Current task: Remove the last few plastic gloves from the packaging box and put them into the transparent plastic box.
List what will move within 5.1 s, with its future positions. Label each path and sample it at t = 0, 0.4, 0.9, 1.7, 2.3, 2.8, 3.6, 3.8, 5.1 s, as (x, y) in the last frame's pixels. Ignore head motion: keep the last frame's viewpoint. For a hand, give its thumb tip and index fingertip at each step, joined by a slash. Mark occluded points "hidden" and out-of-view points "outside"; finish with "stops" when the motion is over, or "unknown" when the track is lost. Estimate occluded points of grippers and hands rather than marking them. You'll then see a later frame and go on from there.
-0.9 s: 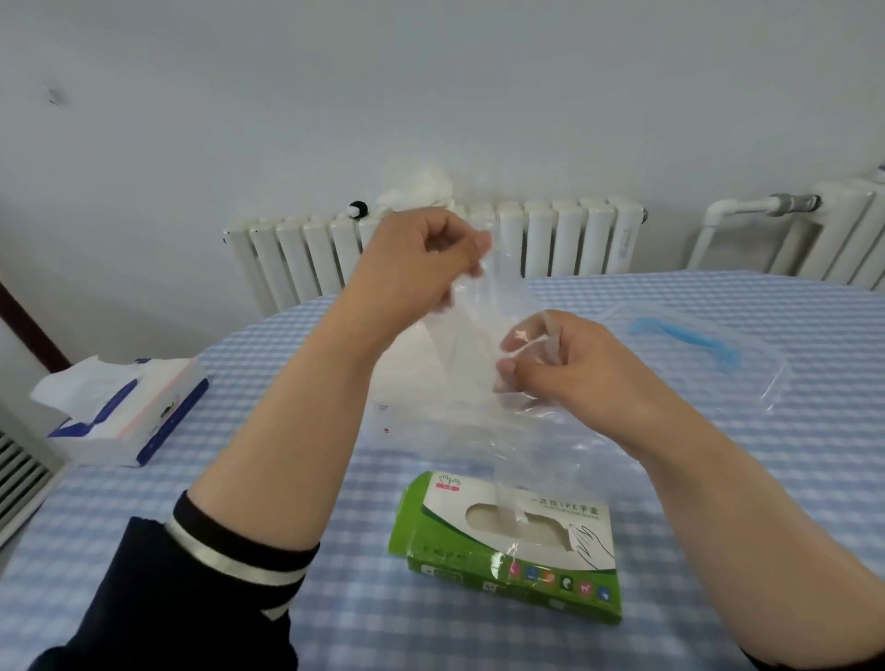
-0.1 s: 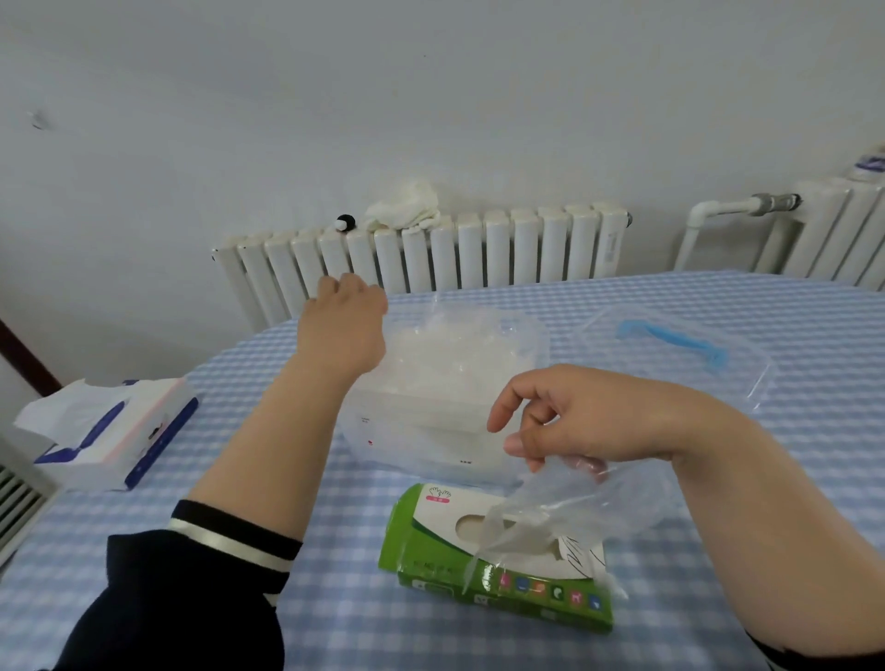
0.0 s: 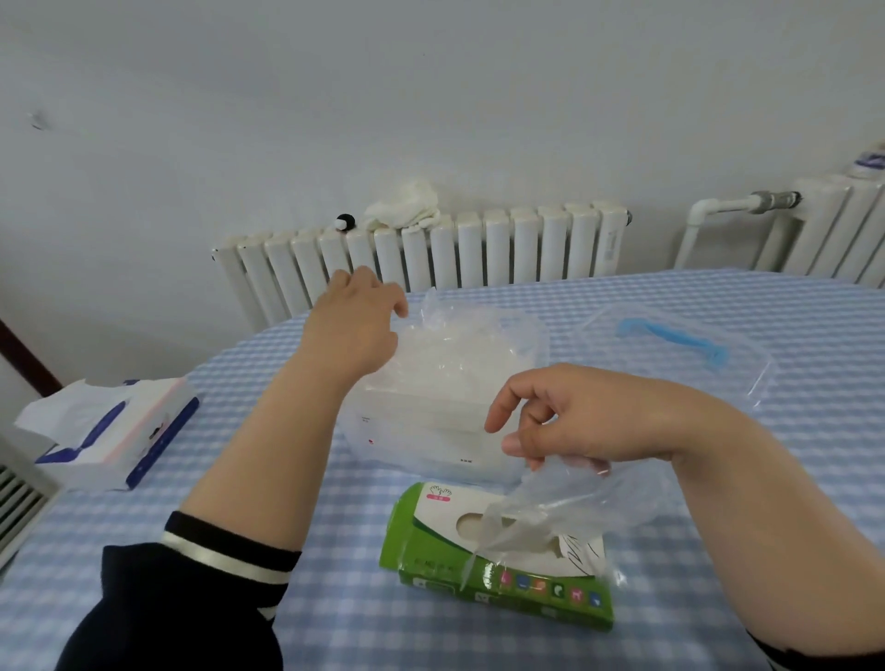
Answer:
clear plastic glove: (578, 504) (558, 459) (503, 379) (539, 431) (504, 305) (441, 332) (422, 346) hidden hidden
left hand: (387, 323)/(398, 305) (461, 281)/(459, 304) (489, 372)/(481, 377) (520, 330)/(501, 291) (490, 249)/(478, 278) (399, 287)/(403, 292) (377, 325)/(369, 332) (386, 334)/(355, 309) (433, 384)/(424, 370)
right hand: (495, 442)/(485, 429) (486, 379)/(479, 371) (513, 317)/(504, 330) (525, 302)/(522, 311) (514, 356)/(505, 307) (545, 302)/(539, 299) (455, 379)/(458, 352) (419, 444)/(414, 405) (450, 388)/(454, 381)

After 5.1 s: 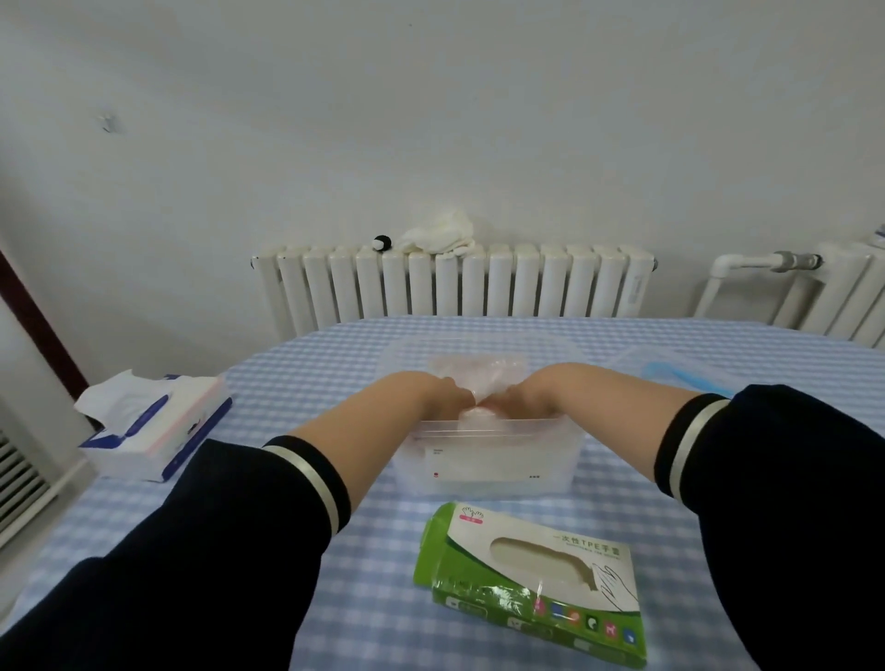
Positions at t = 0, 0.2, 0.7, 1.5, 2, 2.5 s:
clear lid with blue handle: (678, 375) (678, 375) (678, 375) (658, 449) (666, 438) (663, 364)
left hand: (469, 407)/(458, 392) (451, 424)/(470, 383) (425, 344)/(428, 327) (390, 373)/(379, 348) (385, 383)/(373, 349) (381, 382)/(362, 347)
right hand: (486, 413)/(486, 406) (498, 410)/(486, 380) (619, 375)/(631, 367) (638, 401)/(659, 428) (668, 420)/(731, 422) (735, 351)/(745, 352)

